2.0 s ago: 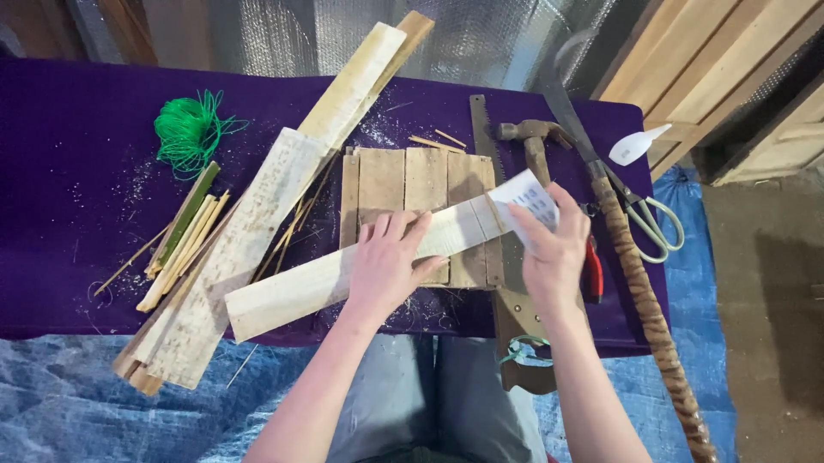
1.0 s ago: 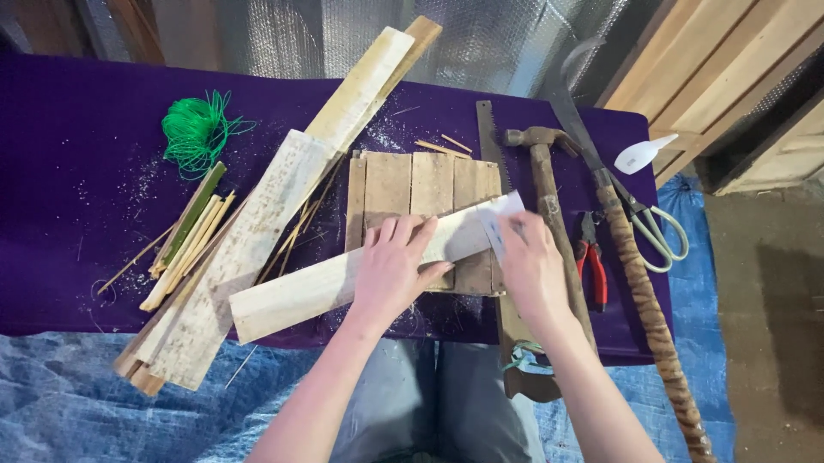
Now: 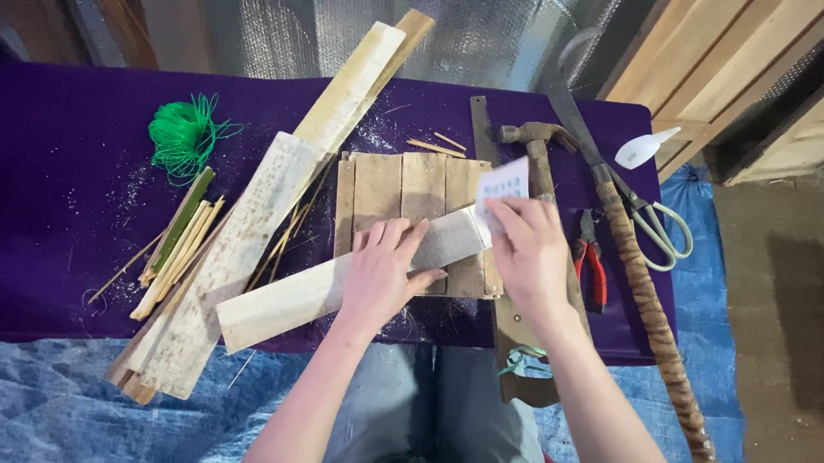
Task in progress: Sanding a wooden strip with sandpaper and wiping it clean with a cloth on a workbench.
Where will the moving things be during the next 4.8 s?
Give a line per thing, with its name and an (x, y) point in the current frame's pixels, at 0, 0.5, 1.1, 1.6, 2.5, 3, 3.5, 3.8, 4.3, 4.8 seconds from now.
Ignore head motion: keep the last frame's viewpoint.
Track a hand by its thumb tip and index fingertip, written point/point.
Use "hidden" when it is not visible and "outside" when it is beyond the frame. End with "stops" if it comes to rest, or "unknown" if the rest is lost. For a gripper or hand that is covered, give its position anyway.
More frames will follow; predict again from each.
white-backed printed sandpaper: (503, 193) (473, 269) (467, 221) (465, 227) (453, 224) (453, 270) (451, 259) (429, 244) (448, 239) (544, 309)
left hand: (440, 275)/(424, 228) (438, 278)/(421, 228) (479, 290)/(457, 225) (430, 267)/(413, 228) (398, 273)/(372, 235) (422, 259)/(413, 233) (416, 252)/(415, 235) (406, 248)/(400, 220) (400, 255)/(394, 209) (454, 274)/(437, 224)
right hand: (499, 225)/(488, 207) (494, 290)/(471, 281) (462, 245)/(449, 238) (460, 244)/(446, 235) (456, 245)/(444, 230) (493, 292)/(467, 277) (489, 285)/(469, 273) (450, 270)/(428, 261) (461, 264)/(440, 256) (568, 320)/(563, 300)

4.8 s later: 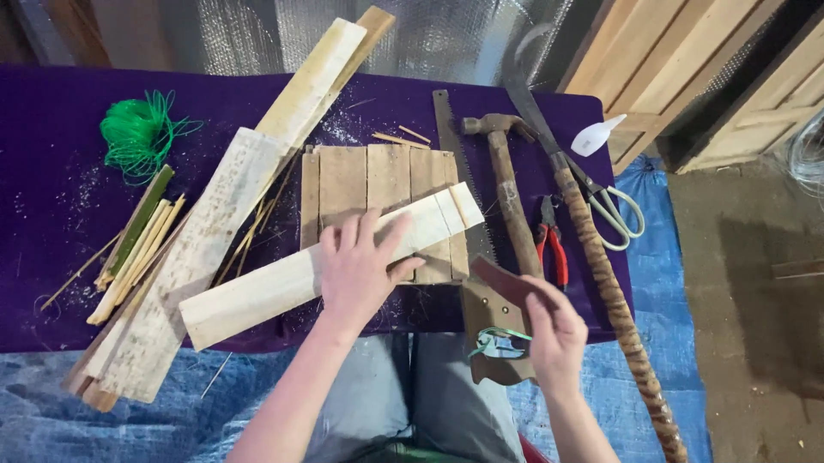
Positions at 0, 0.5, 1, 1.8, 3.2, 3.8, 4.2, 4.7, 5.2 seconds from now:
pale wooden strip with grooved end: (333, 265) (339, 242) (343, 244) (342, 244) (342, 252) (344, 247) stops
white-backed printed sandpaper: (506, 283) (427, 206) (421, 203) (379, 237) (395, 181) stops
large scissors with pale handles: (600, 201) (600, 201) (600, 201) (600, 201) (600, 199) (654, 279) (538, 320) (516, 294) (511, 281)
left hand: (423, 259)/(404, 211) (380, 235)/(370, 203) (352, 279)/(331, 222) (347, 273)/(332, 221) (416, 261)/(401, 214) (420, 225)/(424, 196) (430, 213)/(410, 196) (424, 208)/(409, 201) (425, 205)/(409, 202)
right hand: (532, 297)/(527, 278) (438, 229)/(422, 220) (426, 233)/(411, 226) (386, 272)/(369, 257) (610, 217)/(622, 205) (650, 317)/(630, 300) (532, 324)/(514, 343) (506, 287)/(523, 336) (501, 272)/(508, 317)

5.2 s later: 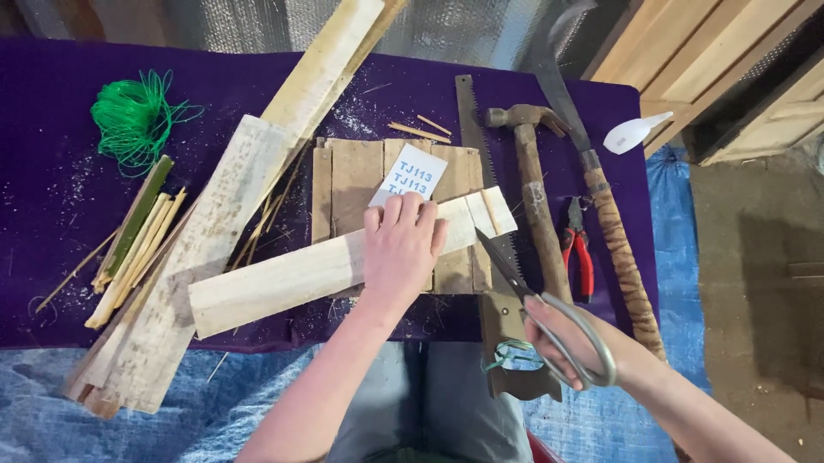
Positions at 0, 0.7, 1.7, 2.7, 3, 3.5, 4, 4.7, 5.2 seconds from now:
large scissors with pale handles: (536, 309) (554, 253) (568, 236) (547, 230) (562, 289) (551, 261) (679, 229) (630, 216) (631, 216)
left hand: (442, 216)/(425, 212) (440, 223)/(419, 219) (442, 222)/(420, 222) (442, 221)/(420, 221) (438, 222)/(419, 217) (440, 220)/(419, 218) (433, 236)/(462, 228) (385, 246)/(391, 215) (378, 227)/(395, 207)
right hand: (525, 296)/(529, 344) (559, 277)/(577, 262) (587, 264)/(609, 229) (595, 246)/(588, 230) (627, 301)/(599, 267) (600, 283)/(580, 243) (675, 242)/(679, 255) (633, 229)/(642, 234) (643, 217)/(646, 205)

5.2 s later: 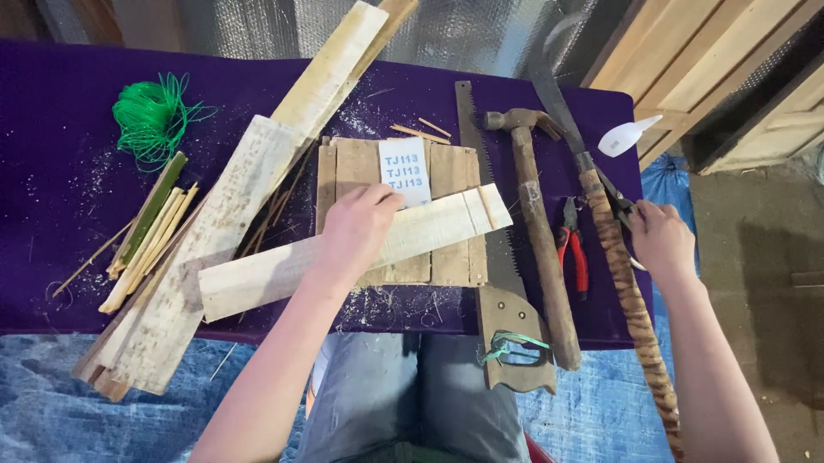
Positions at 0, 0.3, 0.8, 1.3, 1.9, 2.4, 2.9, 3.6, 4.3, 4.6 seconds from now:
pale wooden strip with grooved end: (357, 251) (357, 251) (358, 249) (377, 259) stops
white-backed printed sandpaper: (404, 171) (404, 174) (403, 164) (436, 208) (439, 200) (402, 226) (421, 221) (454, 201) (404, 240) (374, 253)
left hand: (382, 219)/(398, 200) (384, 207)/(385, 199) (323, 300)/(319, 242) (366, 309)/(343, 256) (359, 306)/(344, 261) stops
right hand: (637, 215)/(640, 204) (572, 206)/(594, 168) (391, 203)/(400, 187) (453, 253)/(439, 233) (457, 234)/(438, 214) (431, 258)/(411, 244) (448, 252)/(423, 240) (472, 226)/(459, 211) (442, 265)/(421, 253) (397, 270)/(375, 258)

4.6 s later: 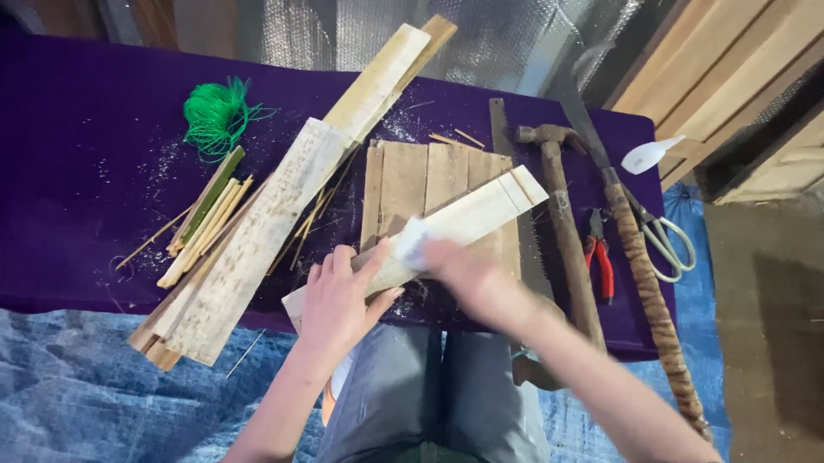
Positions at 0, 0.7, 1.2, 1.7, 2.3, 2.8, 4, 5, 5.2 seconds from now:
pale wooden strip with grooved end: (416, 252) (417, 249) (426, 262) (446, 273) (455, 283) (456, 282) (433, 265) (407, 238) (406, 231)
white-backed printed sandpaper: (416, 244) (428, 247) (460, 243) (483, 244) (484, 219) (492, 207) (488, 213) (483, 238) (476, 239)
left hand: (396, 295)/(383, 251) (395, 296)/(377, 241) (423, 319)/(381, 260) (389, 353)/(395, 323) (387, 347)/(421, 341) (387, 349)/(421, 342) (345, 324)/(352, 301) (446, 252)/(446, 205) (443, 245)/(454, 214)
right hand: (436, 262)/(415, 250) (460, 269)/(440, 263) (411, 317)/(441, 249) (464, 285)/(468, 244) (495, 241)/(470, 215) (514, 231)/(480, 209) (520, 238)/(488, 207) (508, 248)/(475, 241) (495, 254)/(467, 243)

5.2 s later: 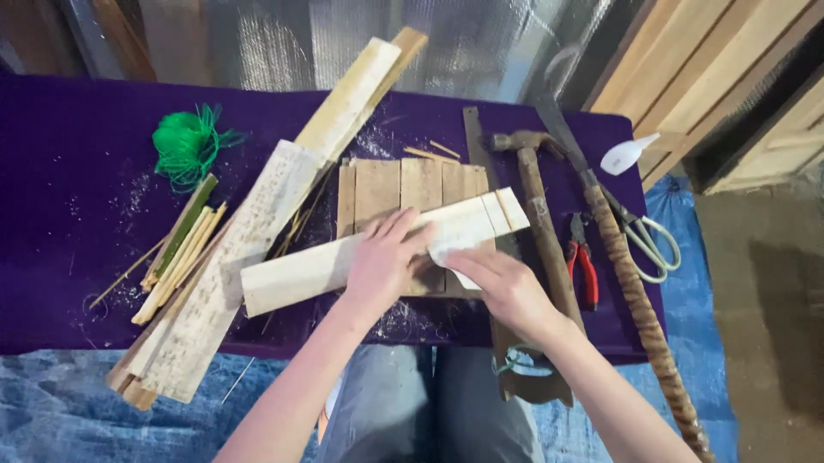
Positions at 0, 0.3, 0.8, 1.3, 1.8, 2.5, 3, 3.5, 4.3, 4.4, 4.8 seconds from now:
pale wooden strip with grooved end: (386, 251) (387, 251) (387, 250) (377, 218) (374, 220) (380, 219) (385, 219) stops
white-backed printed sandpaper: (455, 256) (442, 258) (457, 226) (561, 176) (499, 174) (500, 174) (437, 226) (463, 202) (458, 218) (467, 215) (477, 198)
left hand: (424, 262)/(434, 230) (430, 265)/(425, 219) (427, 263)/(425, 217) (413, 213)/(417, 206) (417, 209)/(414, 205) (413, 214)/(411, 211) (403, 212)/(407, 211) (413, 220)/(407, 221) (415, 217)/(411, 223) (413, 221)/(407, 222) (416, 225)/(417, 221)
right hand: (475, 270)/(446, 260) (457, 264)/(427, 257) (464, 246)/(445, 237) (559, 202)/(544, 178) (449, 238)/(426, 226) (486, 195)/(469, 183) (449, 247)/(425, 238) (462, 229)/(440, 217) (453, 247)/(437, 232) (484, 248)/(456, 233) (469, 228)/(452, 208)

